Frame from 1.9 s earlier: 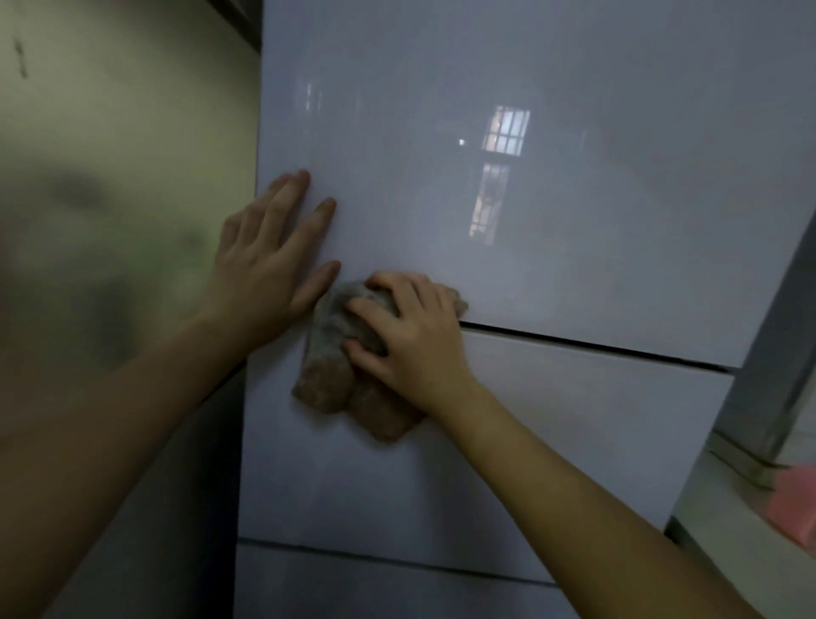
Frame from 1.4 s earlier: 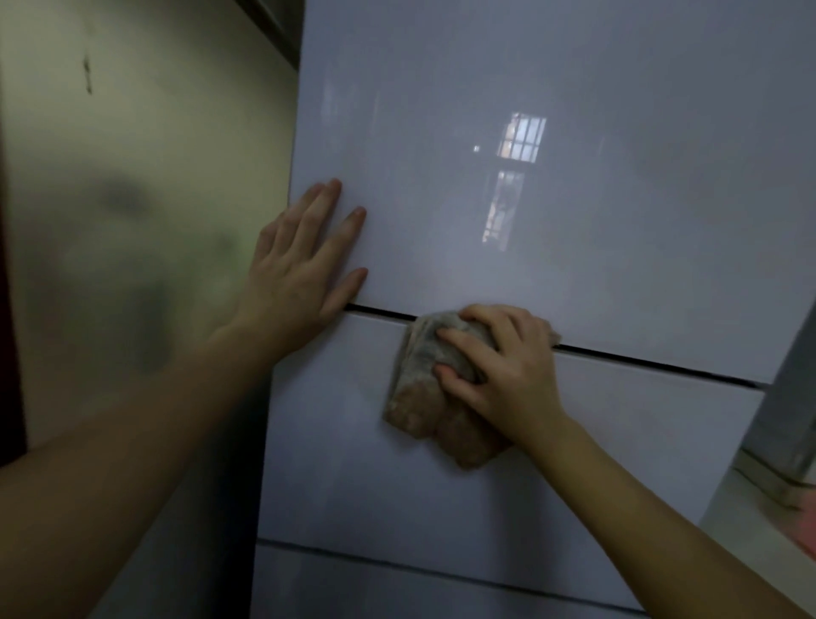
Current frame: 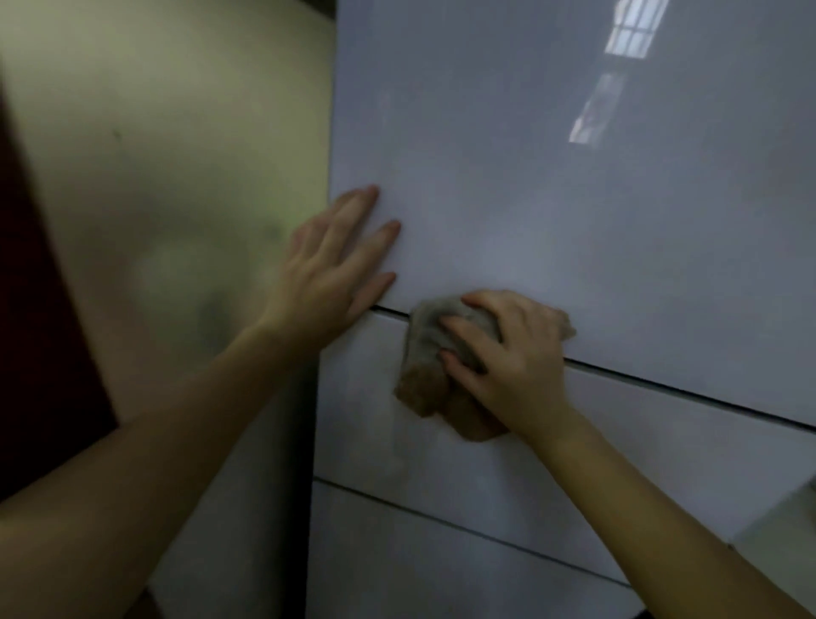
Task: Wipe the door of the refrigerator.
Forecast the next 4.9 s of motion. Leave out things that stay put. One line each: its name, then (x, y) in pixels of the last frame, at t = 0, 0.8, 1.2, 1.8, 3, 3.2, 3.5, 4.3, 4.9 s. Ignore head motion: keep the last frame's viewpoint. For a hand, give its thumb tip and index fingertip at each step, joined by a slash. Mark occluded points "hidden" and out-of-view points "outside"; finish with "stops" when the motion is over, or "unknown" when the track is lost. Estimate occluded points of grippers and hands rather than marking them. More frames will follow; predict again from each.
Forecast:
grey and brown rag: (468, 364) (644, 90) outside outside outside outside outside hidden hidden
left hand: (385, 262)/(383, 217) (490, 40)/outside outside outside outside outside outside outside outside
right hand: (446, 336)/(455, 307) (622, 47)/outside outside outside unknown

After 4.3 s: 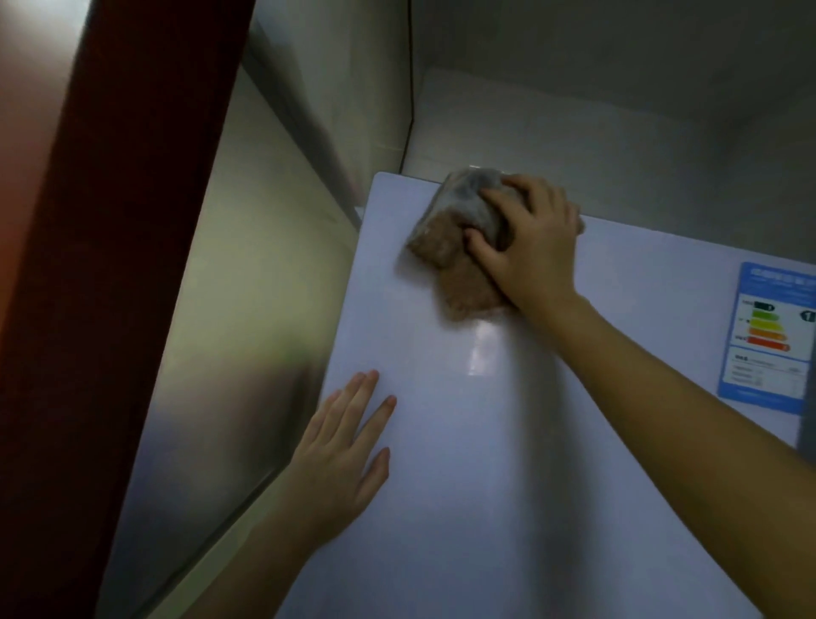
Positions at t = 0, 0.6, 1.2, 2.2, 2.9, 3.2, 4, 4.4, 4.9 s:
grey and brown rag: (478, 243) (544, 280) (635, 308) (719, 551) (617, 548) (521, 424) (400, 538) (444, 564) outside
left hand: (383, 445)/(385, 395) (385, 443)/(383, 393) (390, 444)/(382, 391) (399, 446)/(377, 391) (394, 444)/(377, 391) (378, 442)/(376, 392) (345, 453)/(348, 409) (351, 457)/(347, 409) (377, 507)/(377, 459)
right hand: (470, 230)/(488, 193) (539, 274)/(561, 234) (629, 300)/(651, 257) (707, 542)/(694, 491) (603, 535)/(591, 487) (514, 418)/(516, 374) (392, 531)/(394, 484) (440, 550)/(439, 506) outside

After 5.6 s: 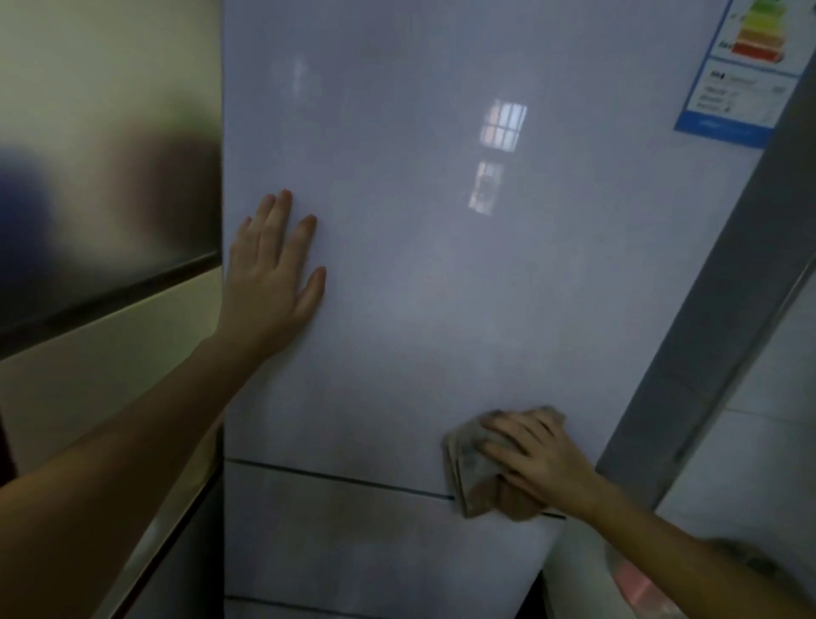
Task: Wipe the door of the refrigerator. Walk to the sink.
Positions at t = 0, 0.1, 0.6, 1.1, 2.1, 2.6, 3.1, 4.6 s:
grey and brown rag: (498, 465) (522, 447) (562, 373) (457, 461) (420, 414) (520, 324) (541, 395) outside
left hand: (318, 265)/(301, 215) (318, 264)/(300, 214) (323, 265)/(300, 215) (313, 266)/(298, 216) (312, 274)/(295, 225) (355, 284)/(351, 246) (368, 297)/(363, 254) outside
right hand: (488, 458)/(478, 434) (513, 441)/(504, 414) (557, 364)/(561, 328) (446, 448)/(437, 428) (417, 406)/(417, 375) (517, 319)/(541, 283) (543, 389)/(565, 362) outside

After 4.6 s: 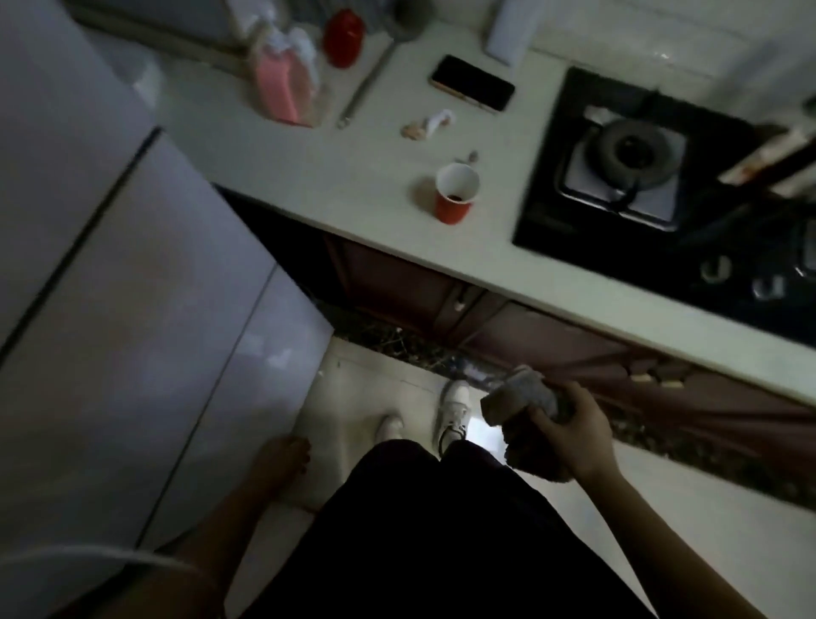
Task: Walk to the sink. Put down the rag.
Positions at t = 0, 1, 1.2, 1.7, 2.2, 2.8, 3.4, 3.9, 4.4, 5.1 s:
grey and brown rag: (529, 421) outside outside outside outside outside outside outside outside outside
left hand: (306, 448)/(305, 463) (480, 447)/(473, 461) (553, 458)/(550, 473) outside outside outside outside outside outside outside
right hand: (527, 416)/(542, 390) outside outside outside outside outside outside outside outside outside

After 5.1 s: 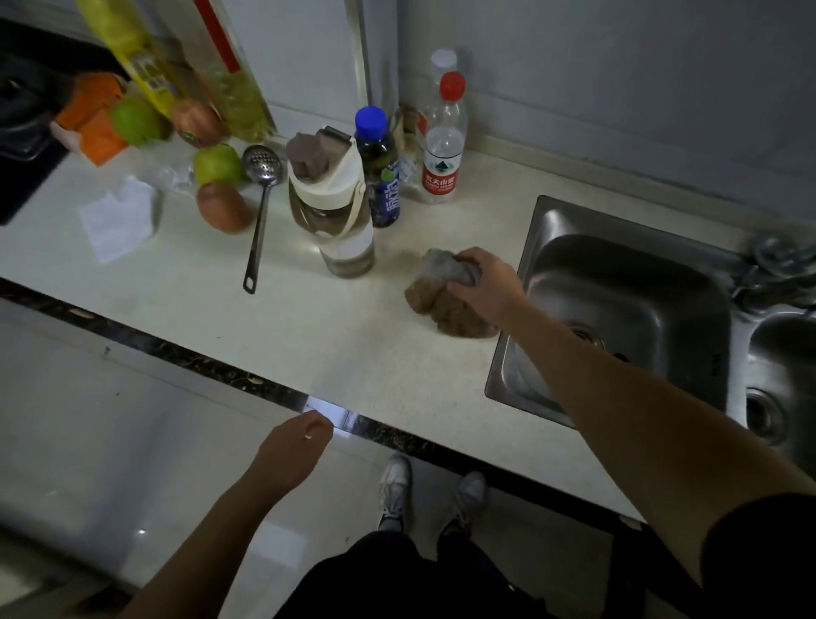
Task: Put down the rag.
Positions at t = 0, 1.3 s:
left hand: (323, 424)/(320, 441) (333, 431)/(336, 444)
right hand: (450, 286)/(455, 266) (457, 303)/(461, 266)

